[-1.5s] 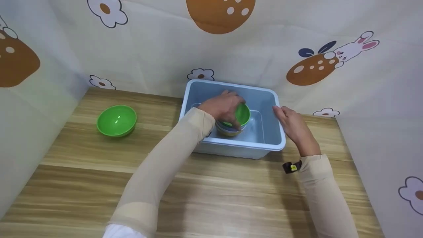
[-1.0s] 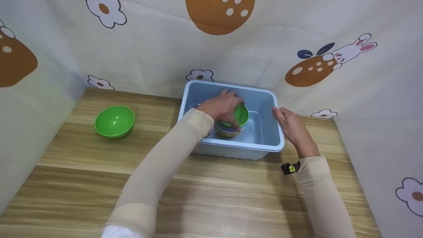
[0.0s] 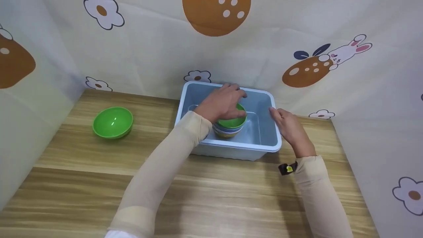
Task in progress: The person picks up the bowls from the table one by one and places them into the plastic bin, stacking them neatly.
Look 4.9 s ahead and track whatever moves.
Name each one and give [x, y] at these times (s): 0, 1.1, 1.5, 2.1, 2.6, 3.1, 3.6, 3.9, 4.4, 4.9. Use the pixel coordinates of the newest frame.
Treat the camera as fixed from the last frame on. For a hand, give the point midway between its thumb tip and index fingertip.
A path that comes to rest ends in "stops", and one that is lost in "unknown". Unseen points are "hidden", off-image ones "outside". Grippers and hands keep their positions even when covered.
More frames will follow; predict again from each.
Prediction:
left hand: [243, 108] [237, 88] [221, 79] [202, 77] [175, 72] [154, 75] [141, 84] [135, 88] [128, 95] [123, 104]

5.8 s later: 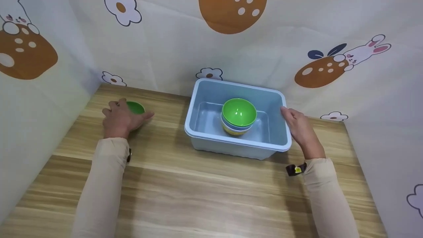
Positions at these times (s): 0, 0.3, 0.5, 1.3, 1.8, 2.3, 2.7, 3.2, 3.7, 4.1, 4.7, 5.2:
green plastic bowl: [127, 115] [127, 114] [126, 114] [127, 107] [134, 101] [139, 90] [153, 86] [173, 78] [192, 76] [206, 75] [221, 79] [233, 78]
left hand: [136, 106] [135, 107] [134, 107] [136, 102] [141, 95] [147, 85] [161, 81] [183, 75] [201, 75] [215, 74] [230, 80] [242, 81]

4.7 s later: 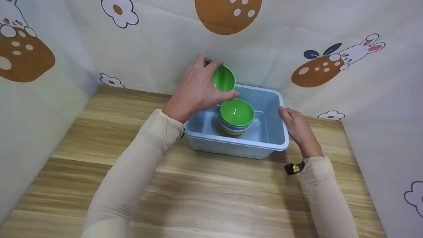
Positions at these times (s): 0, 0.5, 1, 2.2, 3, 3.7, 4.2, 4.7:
green plastic bowl: [218, 79] [229, 79] [232, 78] [244, 93] [243, 103] [239, 106] [239, 108] [238, 110]
left hand: [228, 81] [239, 81] [242, 79] [256, 99] [253, 107] [250, 111] [248, 114] [249, 117]

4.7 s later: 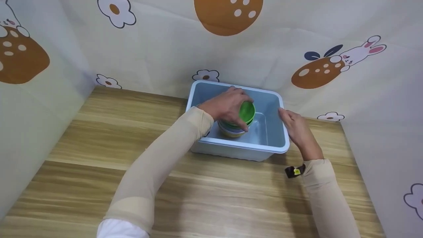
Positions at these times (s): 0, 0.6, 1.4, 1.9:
left hand: [248, 119] [248, 121] [250, 116] [255, 105]

